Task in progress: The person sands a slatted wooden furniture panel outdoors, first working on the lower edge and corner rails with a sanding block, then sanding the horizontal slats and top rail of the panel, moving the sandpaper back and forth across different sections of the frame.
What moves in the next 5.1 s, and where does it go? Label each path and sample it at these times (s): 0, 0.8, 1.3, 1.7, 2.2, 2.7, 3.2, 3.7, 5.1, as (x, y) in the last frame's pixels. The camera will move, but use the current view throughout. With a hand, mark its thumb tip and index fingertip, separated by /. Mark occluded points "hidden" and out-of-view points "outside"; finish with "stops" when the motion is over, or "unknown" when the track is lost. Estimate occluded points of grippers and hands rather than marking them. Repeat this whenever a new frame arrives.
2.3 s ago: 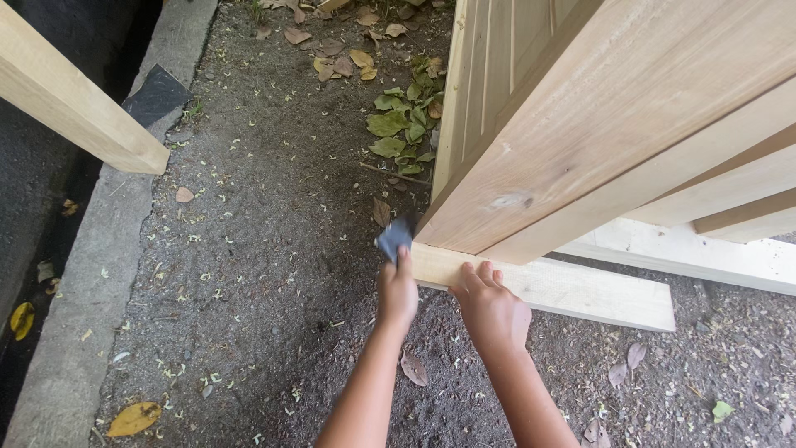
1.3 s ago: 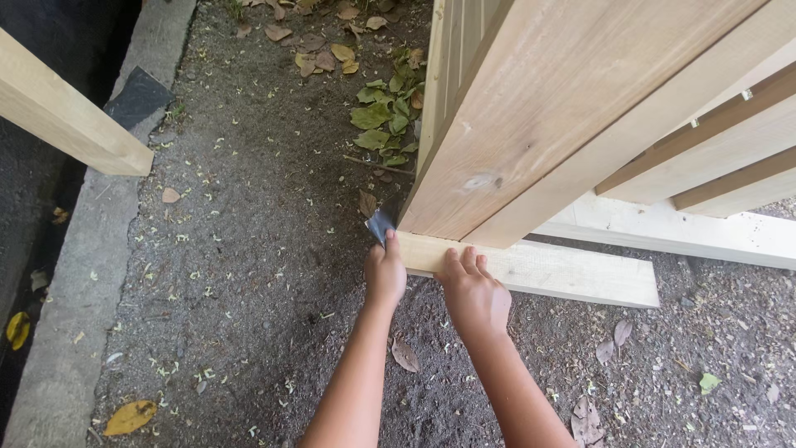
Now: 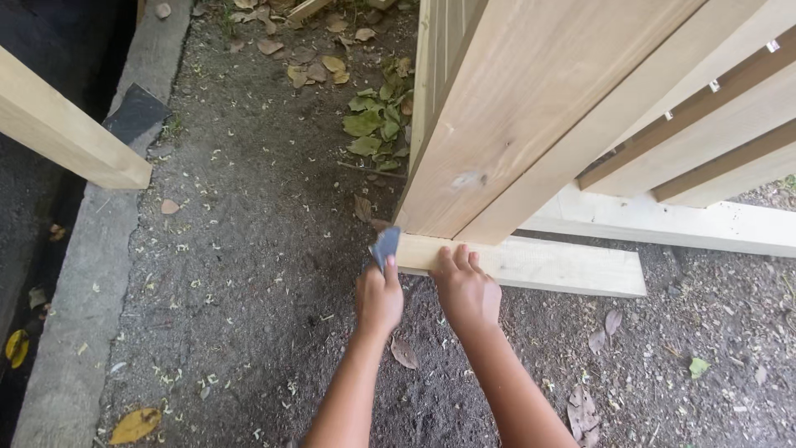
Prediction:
sandpaper sheet, dark gray with tan backing: (386, 246) (370, 229) (440, 291) (508, 264) (417, 259) (486, 289) (472, 280) (486, 278) (540, 280)
left hand: (389, 256)/(395, 270) (380, 232)/(398, 257) (440, 295)/(438, 285) (394, 247)/(392, 239) (362, 231)/(371, 224) (395, 238)/(405, 227) (394, 245)/(400, 228) (382, 239)/(389, 220) (390, 237)/(398, 211)
right hand: (434, 272)/(449, 251) (437, 268)/(450, 248) (472, 303)/(456, 239) (507, 270)/(497, 247) (386, 275)/(386, 247) (453, 265)/(461, 244) (435, 284)/(437, 264) (465, 267)/(453, 241) (507, 272)/(508, 257)

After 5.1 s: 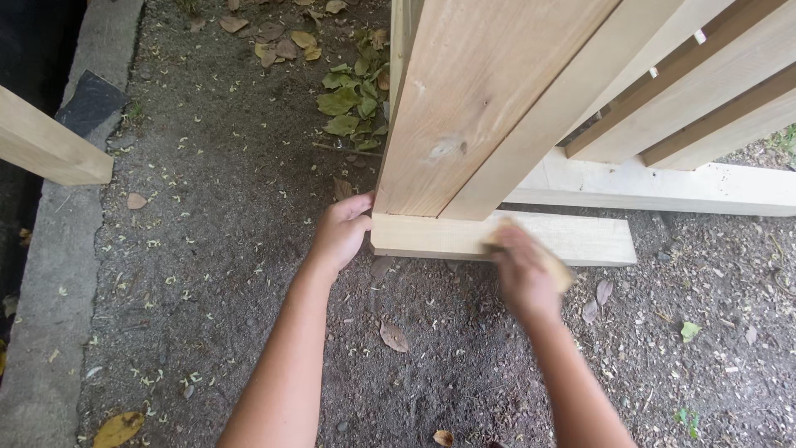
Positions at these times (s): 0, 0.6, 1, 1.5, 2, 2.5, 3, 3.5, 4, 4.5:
sandpaper sheet, dark gray with tan backing: (530, 255) (516, 263) (411, 246) (420, 253) (419, 248) (419, 262) (415, 250) (422, 260) (413, 252) (422, 260)
left hand: (372, 220)/(379, 192) (367, 221)/(379, 200) (370, 221)/(380, 198) (369, 222)/(380, 197) (367, 223)/(378, 195) (372, 217)/(378, 191) (374, 213)/(380, 192) (375, 218)/(381, 199) (369, 196)/(380, 214) (371, 215)/(382, 200)
right hand: (496, 249)/(496, 234) (486, 252)/(480, 243) (370, 257)/(367, 244) (380, 252)/(385, 231) (379, 257)/(381, 233) (371, 264)/(374, 238) (373, 264)/(370, 236) (371, 258)/(373, 231) (366, 265)/(365, 241) (377, 255)/(380, 230)

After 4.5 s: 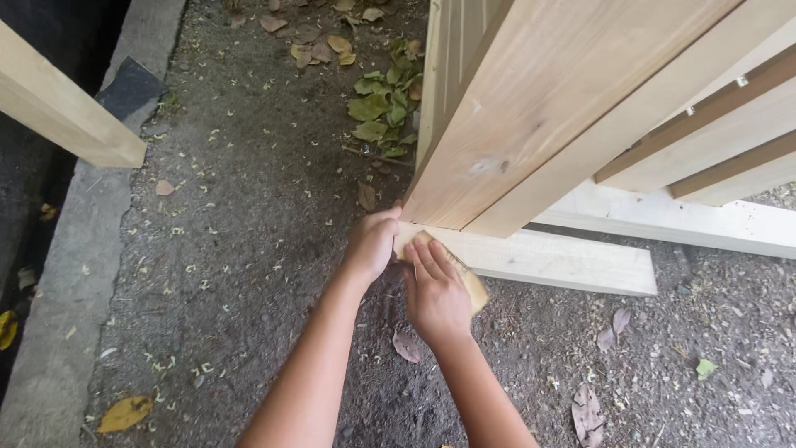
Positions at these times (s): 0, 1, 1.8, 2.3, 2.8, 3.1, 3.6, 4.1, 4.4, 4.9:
sandpaper sheet, dark gray with tan backing: (443, 271) (447, 259) (511, 290) (520, 291) (491, 288) (482, 281) (476, 280) (514, 285) (480, 271) (506, 271)
left hand: (394, 221)/(406, 208) (392, 205)/(404, 220) (398, 221)/(396, 236) (400, 222)/(402, 234) (397, 222)/(396, 237) (406, 223)/(409, 212) (412, 238)/(393, 200) (403, 229)/(397, 201) (403, 221)/(405, 222) (403, 224)/(402, 207)
right hand: (398, 262)/(403, 238) (415, 267)/(418, 251) (478, 258)/(488, 242) (484, 260)/(493, 245) (460, 268)/(471, 249) (450, 260)/(461, 241) (445, 266)/(458, 244) (472, 261)/(484, 248) (454, 264)/(448, 254) (476, 258)/(476, 245)

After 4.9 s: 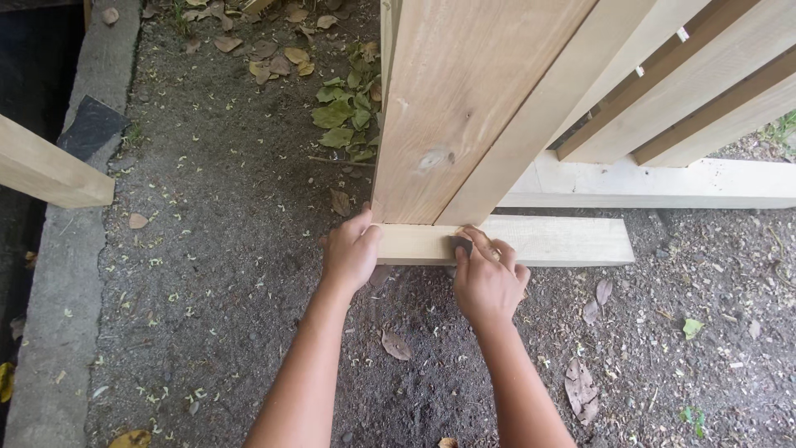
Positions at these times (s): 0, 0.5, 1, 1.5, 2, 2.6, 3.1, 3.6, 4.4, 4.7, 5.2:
sandpaper sheet, dark gray with tan backing: (483, 259) (488, 268) (476, 281) (394, 262) (416, 259) (415, 256) (419, 261) (419, 258) (556, 250) (527, 244) (524, 246)
left hand: (374, 226)/(374, 209) (371, 232)/(370, 212) (362, 226)/(371, 212) (360, 221)/(367, 221) (365, 217)/(371, 225) (365, 220)/(369, 233) (366, 235)/(370, 208) (371, 240)/(367, 208) (456, 271)/(464, 238) (459, 259)/(468, 238) (461, 259)/(468, 240)
right hand: (451, 250)/(450, 237) (457, 249)/(464, 242) (451, 292)/(443, 271) (342, 282)/(339, 265) (381, 265)/(383, 236) (377, 265)/(377, 238) (376, 277)/(374, 244) (373, 275)/(374, 246) (501, 243)/(504, 222) (480, 241)/(481, 214) (488, 243)/(488, 216)

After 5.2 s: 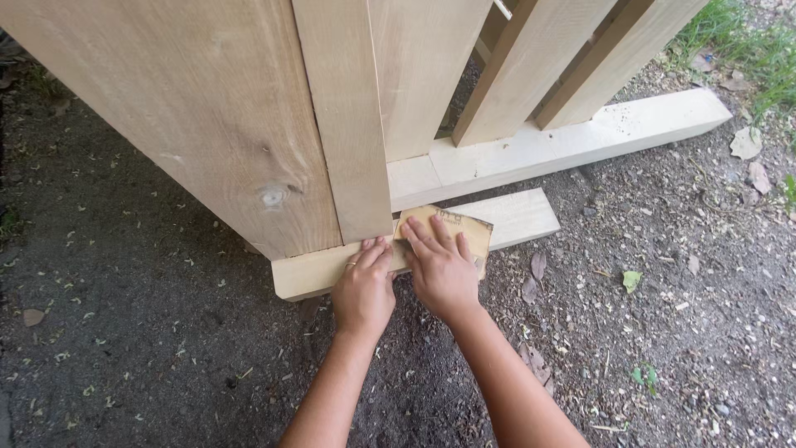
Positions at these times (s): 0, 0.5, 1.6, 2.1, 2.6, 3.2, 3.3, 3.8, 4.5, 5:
sandpaper sheet, dark gray with tan backing: (445, 241) (450, 238) (544, 224) (549, 222) (528, 222) (505, 235) (483, 260) (474, 249) (537, 224) (541, 221)
left hand: (386, 270)/(388, 249) (393, 277)/(401, 248) (408, 284)/(414, 241) (413, 286)/(417, 239) (411, 287)/(420, 236) (409, 288)/(419, 238) (410, 289)/(419, 237) (404, 294)/(420, 239) (410, 299)/(427, 232) (414, 300)/(429, 239)
right hand: (408, 248)/(404, 218) (423, 251)/(422, 223) (502, 212)/(511, 188) (504, 208)/(510, 189) (484, 214)/(494, 190) (464, 234)/(475, 204) (439, 265)/(452, 234) (442, 259)/(445, 225) (492, 219)/(500, 192) (499, 212)/(510, 186)

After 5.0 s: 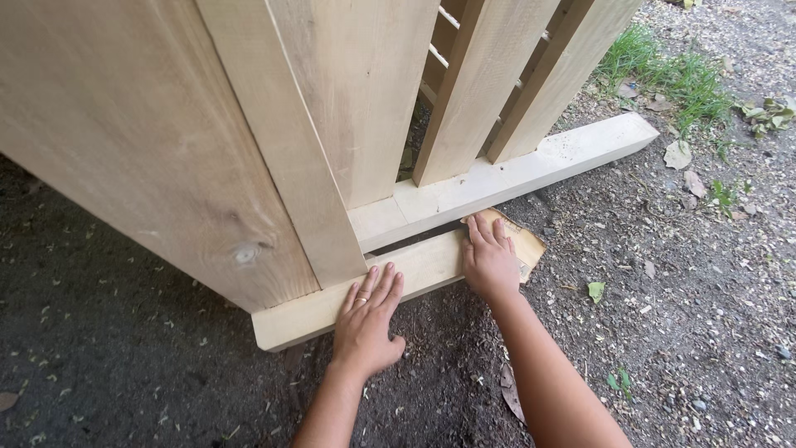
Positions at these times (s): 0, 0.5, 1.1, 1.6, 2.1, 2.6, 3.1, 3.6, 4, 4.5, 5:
sandpaper sheet, dark gray with tan backing: (507, 244) (329, 337) (456, 288) (473, 280) (237, 387) (213, 268) (206, 219) (200, 251) (213, 254) (214, 274) (177, 207)
left hand: (396, 334)/(404, 273) (226, 342)/(238, 333) (238, 350)/(239, 332) (225, 357)/(228, 340) (199, 362)/(216, 345) (223, 259)/(211, 238) (235, 251)/(264, 256) (218, 271)/(247, 263) (233, 279)/(263, 274) (229, 285)/(266, 290) (200, 236)/(245, 262)
right hand: (467, 240)/(475, 215) (290, 367)/(285, 329) (419, 292)/(426, 267) (443, 279)/(441, 258) (237, 368)/(246, 383) (358, 242)/(376, 209) (278, 247)/(364, 187) (283, 256)/(356, 189) (279, 258)/(351, 192) (283, 258)/(351, 192) (286, 257)/(362, 189)

